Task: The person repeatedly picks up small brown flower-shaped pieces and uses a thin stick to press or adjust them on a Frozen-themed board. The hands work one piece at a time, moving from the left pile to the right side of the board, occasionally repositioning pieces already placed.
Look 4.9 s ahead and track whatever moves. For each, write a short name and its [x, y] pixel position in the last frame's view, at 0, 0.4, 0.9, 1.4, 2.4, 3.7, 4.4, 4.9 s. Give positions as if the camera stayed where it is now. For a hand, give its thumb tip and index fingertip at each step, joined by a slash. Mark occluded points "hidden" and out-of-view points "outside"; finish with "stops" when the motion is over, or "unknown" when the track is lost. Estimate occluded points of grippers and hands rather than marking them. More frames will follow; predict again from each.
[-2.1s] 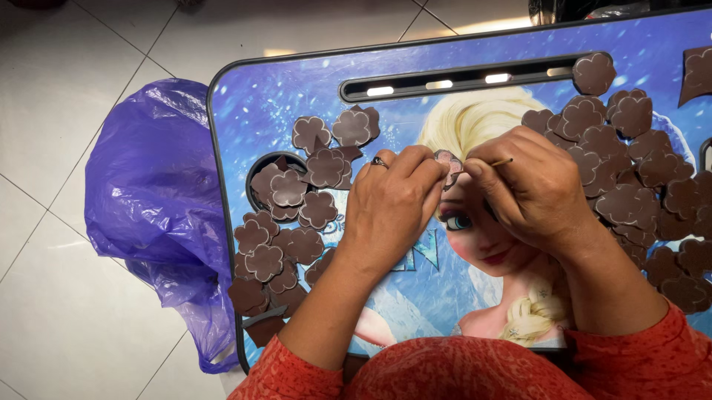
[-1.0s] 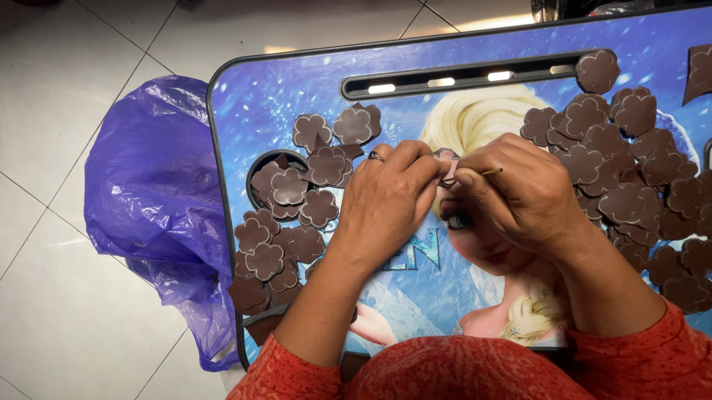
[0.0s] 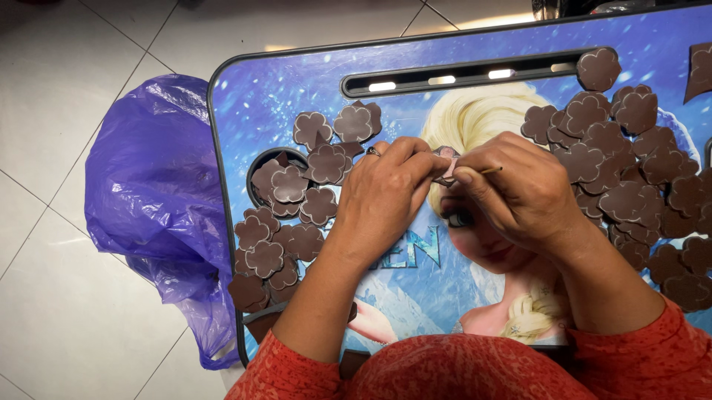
thin stick: [484, 171] [480, 175] [492, 137] hidden hidden [488, 152] [500, 147] [508, 144]
small pink and brown flower template: [447, 162] [447, 159] [444, 163] [372, 114] hidden [457, 153] [472, 136] [458, 160]
brown flower piece: [445, 152] [445, 152] [446, 168] [429, 134] hidden hidden hidden hidden
brown flower piece: [353, 123] [353, 123] [353, 123] [353, 123] [353, 123] [363, 123] [418, 143] [447, 171]
left hand: [437, 177]/[442, 165] [437, 178]/[441, 168] [440, 163]/[426, 150] [363, 115]/[355, 111] [454, 184]/[459, 163] [360, 136]/[357, 111] [408, 156]/[403, 114] [434, 192]/[429, 161]
right hand: [459, 171]/[462, 171] [458, 176]/[461, 174] [503, 132]/[492, 122] [460, 160]/[441, 135] [462, 176]/[441, 140] [469, 155]/[469, 137] [488, 134]/[486, 117] [479, 149]/[470, 137]

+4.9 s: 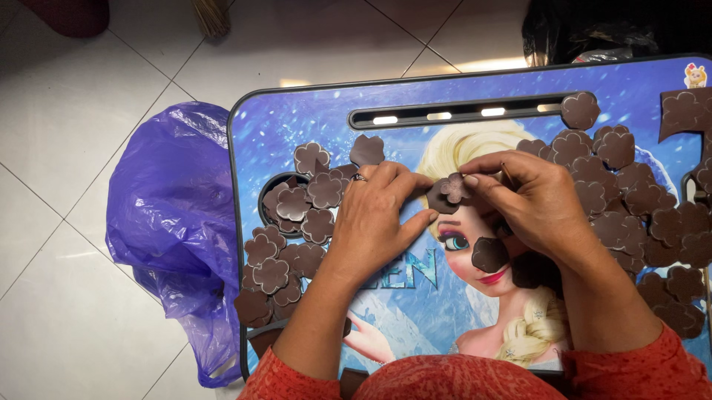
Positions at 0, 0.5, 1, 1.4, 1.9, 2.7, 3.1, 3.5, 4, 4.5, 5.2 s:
thin stick: [500, 174] [475, 185] [470, 190] [468, 194] [469, 194] [485, 187] [487, 186] [485, 187] [486, 188] [483, 197] [479, 212]
small pink and brown flower template: [454, 188] [450, 203] [447, 206] [447, 206] [447, 207] [451, 202] [449, 201] stops
left hand: [432, 216]/[427, 187] [433, 213]/[434, 189] [421, 205]/[425, 188] [420, 204]/[422, 189] [433, 205]/[423, 189] [438, 208]/[435, 190] [439, 217]/[432, 190] [437, 216]/[432, 189] [439, 213]/[432, 190] [434, 226]/[447, 195] [437, 258]/[435, 255]
right hand: [474, 178]/[466, 167] [460, 190]/[452, 180] [452, 195]/[448, 183] [452, 198]/[447, 186] [451, 197]/[447, 185] [468, 208]/[459, 184] [468, 208]/[458, 182] [470, 209]/[456, 181] [468, 208]/[455, 181] [479, 193]/[472, 179] [450, 214]/[453, 210]

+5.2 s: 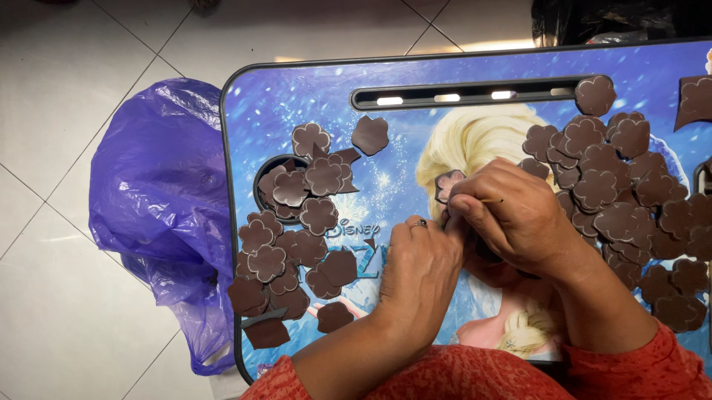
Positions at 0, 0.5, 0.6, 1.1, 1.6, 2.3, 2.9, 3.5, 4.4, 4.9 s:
thin stick: [487, 201] [483, 198] [483, 197] [486, 195] [489, 184] [489, 180] [498, 177] [506, 172] [509, 173] [513, 171]
left hand: [439, 247]/[437, 244] [442, 244]/[442, 234] [443, 243]/[443, 232] [440, 243]/[443, 234] [449, 244]/[442, 235] [443, 246]/[449, 202] [460, 246]/[453, 191] [465, 249]/[453, 182] stops
right hand: [457, 202]/[460, 198] [458, 199]/[457, 195] [458, 197]/[457, 193] [458, 194]/[458, 195] [462, 181]/[459, 181] [461, 175]/[462, 176] [471, 172]/[473, 175] [476, 166]/[479, 172] [482, 169]/[488, 172] [484, 166]/[491, 169]

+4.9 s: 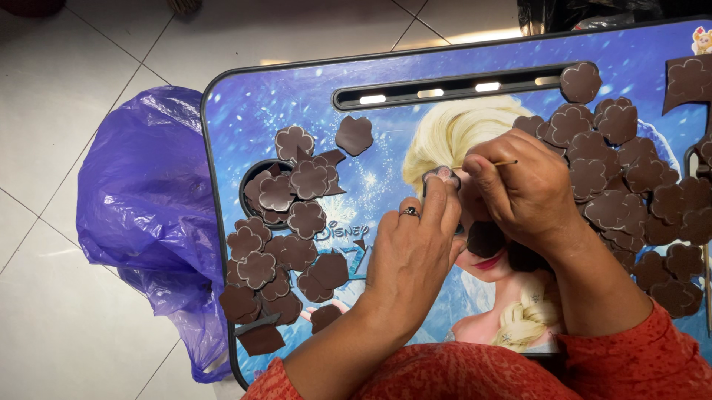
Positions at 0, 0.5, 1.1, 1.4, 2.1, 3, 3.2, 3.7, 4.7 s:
thin stick: [498, 164] [496, 170] [493, 171] [499, 166] [500, 173] [482, 185] [486, 181] [479, 190] [525, 165]
left hand: [456, 244]/[444, 176] [439, 219]/[443, 177] [447, 201]/[448, 183] [449, 198]/[447, 182] [445, 200]/[447, 186] [439, 197]/[442, 189] [439, 196]/[444, 186] [435, 196]/[438, 183] [433, 181]/[437, 167]
right hand: [469, 160]/[477, 163] [470, 166]/[476, 170] [466, 170]/[474, 176] [474, 161]/[479, 166] [478, 162]/[483, 173] [459, 183]/[458, 186] [461, 180]/[464, 187] [450, 191]/[453, 193] [520, 135]/[502, 165]

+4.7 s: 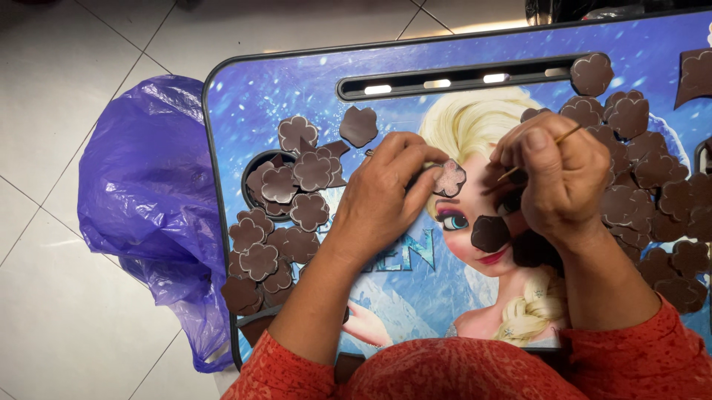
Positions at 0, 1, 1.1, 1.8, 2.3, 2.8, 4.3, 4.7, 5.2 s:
thin stick: [534, 158] [480, 150] [516, 169] [491, 141] [519, 131] [464, 166] [491, 147] [479, 162] [474, 162]
small pink and brown flower template: [449, 179] [402, 130] [376, 121] [459, 146] [471, 143] [443, 182] stops
brown flower piece: [449, 182] [458, 159] [507, 165] hidden hidden hidden hidden hidden hidden
brown flower piece: [359, 126] hidden hidden hidden [440, 179] [437, 183] [444, 183] stops
left hand: [439, 173]/[443, 159] [396, 132]/[385, 124] [366, 126]/[354, 116] [400, 139]/[385, 104] [456, 200]/[433, 137] [427, 194]/[426, 162] [429, 185]/[426, 165] stops
right hand: [529, 126]/[510, 157] [463, 166]/[466, 156] [501, 182]/[511, 184] [477, 141]/[466, 130] [490, 139]/[488, 130] [456, 176]/[451, 160] [477, 154]/[473, 140] [465, 190]/[451, 161] [460, 193]/[453, 162]

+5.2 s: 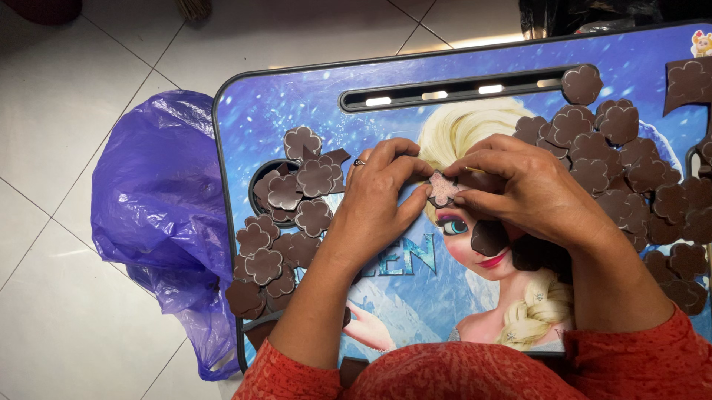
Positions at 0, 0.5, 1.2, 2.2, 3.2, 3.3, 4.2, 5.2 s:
thin stick: [472, 169] [471, 168] [474, 168] [473, 170] [474, 188] [474, 189] [454, 174] hidden
left hand: [427, 192]/[427, 172] [424, 201]/[417, 183] [421, 198]/[417, 182] [427, 198]/[433, 176] [433, 241]/[433, 236] [433, 242]/[432, 237] [426, 214]/[425, 179] [448, 216]/[421, 177]
right hand: [458, 199]/[451, 169] [456, 197]/[451, 170] [457, 197]/[452, 170] [459, 201]/[451, 172] [447, 192]/[443, 190] [448, 193]/[442, 190] [441, 202]/[444, 180] [458, 194]/[456, 176]

